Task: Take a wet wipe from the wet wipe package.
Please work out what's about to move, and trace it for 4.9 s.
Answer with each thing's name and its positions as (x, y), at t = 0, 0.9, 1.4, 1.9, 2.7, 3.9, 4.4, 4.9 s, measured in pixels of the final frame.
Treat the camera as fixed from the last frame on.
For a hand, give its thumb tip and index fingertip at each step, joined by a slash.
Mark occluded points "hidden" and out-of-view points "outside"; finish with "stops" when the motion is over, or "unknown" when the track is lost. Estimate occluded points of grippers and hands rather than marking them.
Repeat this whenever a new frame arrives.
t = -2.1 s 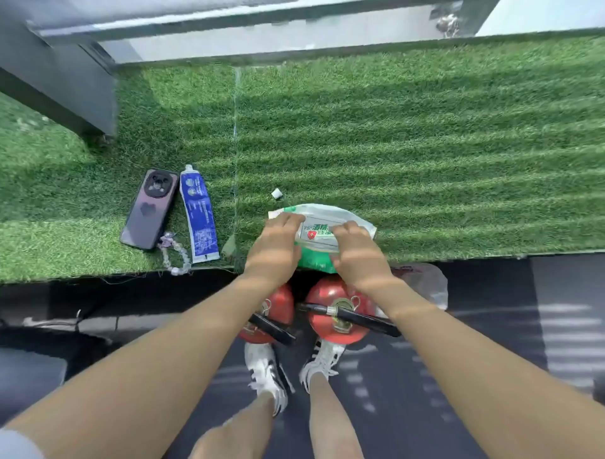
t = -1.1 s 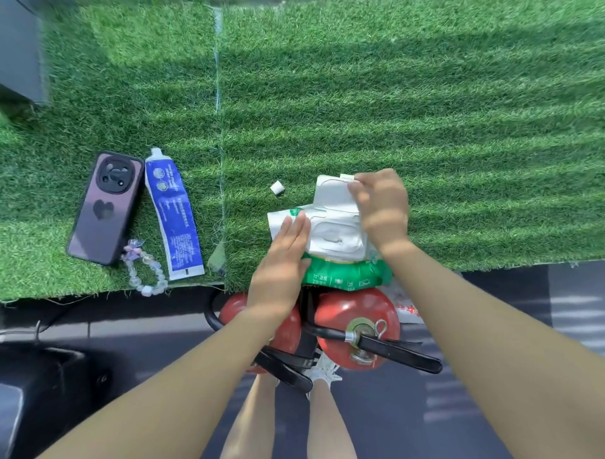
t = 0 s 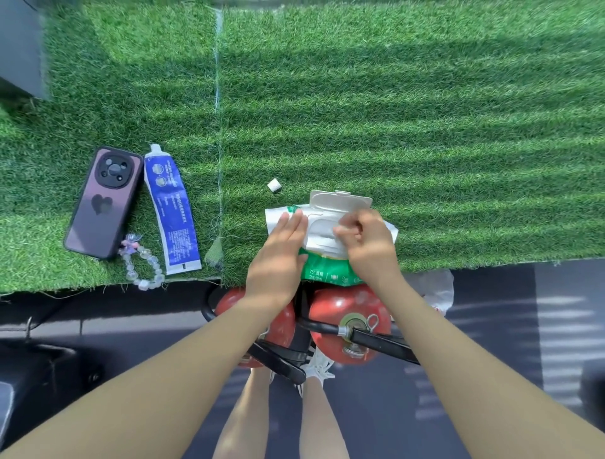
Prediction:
green and white wet wipe package: (329, 242) (331, 245) (330, 245) (331, 247) (336, 251) (338, 248) (339, 249) (331, 248)
white wet wipe: hidden (328, 234) (324, 234) (323, 235) (336, 233) (403, 210) (405, 264) (336, 243)
left hand: (301, 247)/(304, 207) (319, 246)/(318, 215) (321, 243)/(319, 217) (322, 247)/(321, 219) (330, 228)/(335, 214) (310, 229)/(305, 223) (320, 227)/(302, 210) (303, 225)/(306, 215)
right hand: (336, 226)/(340, 223) (333, 243)/(338, 241) (323, 222)/(332, 216) (336, 234)/(336, 229) (348, 224)/(351, 228) (425, 212)/(431, 207) (383, 230)/(398, 245) (346, 233)/(348, 225)

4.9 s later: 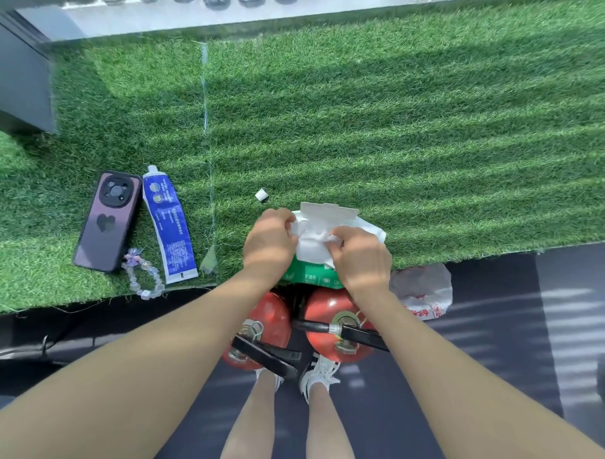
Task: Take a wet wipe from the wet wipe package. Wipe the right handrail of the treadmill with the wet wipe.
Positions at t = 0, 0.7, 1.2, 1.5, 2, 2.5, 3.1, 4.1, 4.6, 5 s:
green and white wet wipe package: (317, 249) (320, 250) (328, 240) (328, 237) (322, 233) (316, 232) (304, 246) (304, 246) (304, 246) hidden
white wet wipe: (321, 244) (383, 268) hidden hidden hidden (370, 261) (312, 186) hidden hidden hidden
left hand: (290, 230)/(292, 220) (304, 232)/(290, 219) (309, 229)/(302, 223) (305, 226)/(303, 221) (297, 226)/(288, 202) (318, 250)/(330, 221) (296, 150)/(299, 171) unknown
right hand: (329, 235)/(332, 227) (322, 247)/(321, 242) (341, 264)/(311, 231) (336, 243)/(315, 219) (340, 252)/(316, 225) (378, 220)/(366, 216) (320, 124)/(312, 116) unknown

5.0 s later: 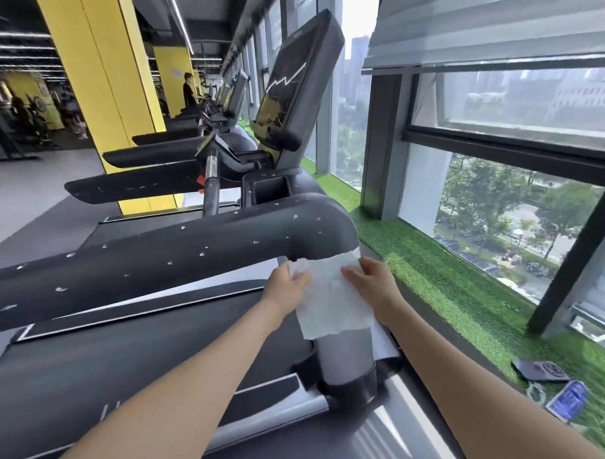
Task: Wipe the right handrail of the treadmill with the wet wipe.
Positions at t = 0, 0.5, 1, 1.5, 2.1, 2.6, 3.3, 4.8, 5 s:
white wet wipe: (331, 295) (310, 265) (305, 263) (254, 262) (315, 245) (295, 219) (315, 210) (310, 228) (311, 230)
left hand: (307, 269)/(306, 275) (302, 243)/(305, 243) (283, 243)/(276, 242) (252, 253)/(257, 250) (269, 232)/(279, 230) (268, 220)/(283, 211) stops
right hand: (338, 267)/(352, 281) (310, 256)/(303, 256) (301, 256)/(308, 256) (258, 256)/(253, 257) (323, 247)/(318, 250) (283, 224)/(289, 218) (310, 219)/(314, 206) (303, 230)/(314, 223) (304, 233)/(312, 226)

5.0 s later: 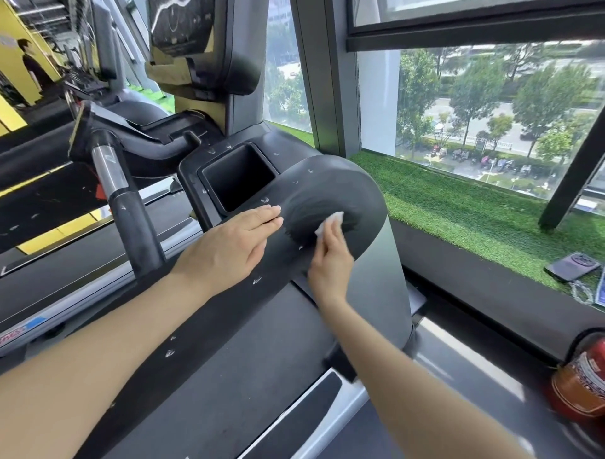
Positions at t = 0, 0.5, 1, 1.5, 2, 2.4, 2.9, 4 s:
white wet wipe: (331, 222) (350, 231) (361, 238) (321, 205) (330, 191) (267, 228) (278, 244) (326, 257)
left hand: (259, 237)/(277, 216) (262, 238)/(279, 217) (260, 239)/(278, 218) (258, 241)/(279, 217) (257, 242)/(277, 221) (230, 258)/(245, 231) stops
right hand: (324, 231)/(327, 214) (339, 238)/(336, 227) (354, 244)/(347, 237) (328, 227)/(316, 204) (334, 212)/(326, 187) (271, 263)/(256, 232) (276, 273)/(273, 240) (317, 265)/(331, 246)

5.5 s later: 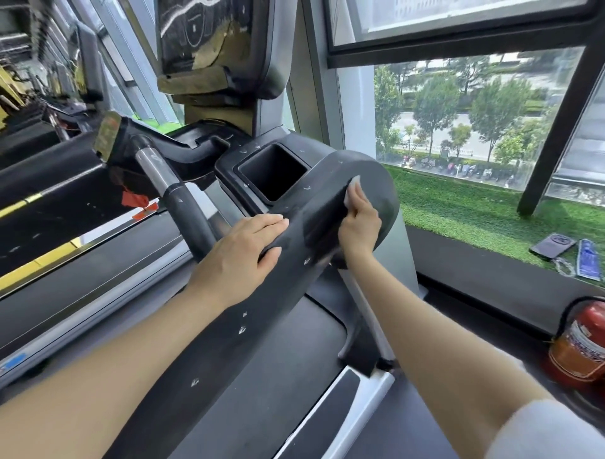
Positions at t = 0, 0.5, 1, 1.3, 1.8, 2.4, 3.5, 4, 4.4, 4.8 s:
white wet wipe: (352, 192) (340, 193) (326, 222) (320, 240) (330, 245) (331, 243) (314, 276) (335, 234) (290, 274) (358, 222)
right hand: (355, 211)/(351, 178) (345, 219)/(339, 184) (324, 243)/(324, 212) (315, 252)/(316, 225) (329, 257)/(332, 229) (328, 260)/(339, 228) (313, 282)/(310, 260) (333, 248)/(341, 222) (299, 289)/(294, 257) (361, 223)/(368, 220)

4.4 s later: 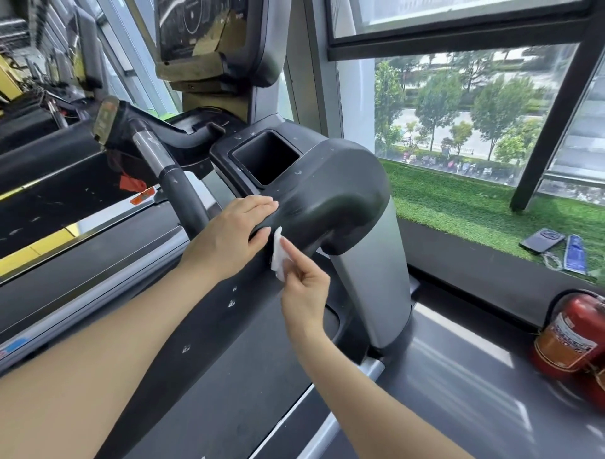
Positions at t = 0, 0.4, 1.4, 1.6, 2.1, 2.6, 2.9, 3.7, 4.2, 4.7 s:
white wet wipe: (278, 254) (346, 208) (316, 185) (284, 206) (358, 193) (338, 174) (300, 184) (363, 188) (336, 179) (280, 254)
left hand: (265, 228)/(277, 201) (265, 226)/(275, 200) (266, 227)/(277, 201) (266, 230)/(276, 201) (265, 227)/(276, 200) (266, 227)/(277, 200) (267, 227)/(277, 199) (256, 239)/(266, 212) (255, 240)/(267, 213) (250, 239)/(264, 214)
right hand: (286, 269)/(282, 238) (349, 210)/(355, 206) (325, 218)/(316, 186) (298, 228)/(285, 204) (365, 196)/(362, 191) (340, 190)/(346, 163) (314, 205)/(310, 174) (371, 188)/(371, 183) (343, 185)/(335, 169) (294, 258)/(284, 240)

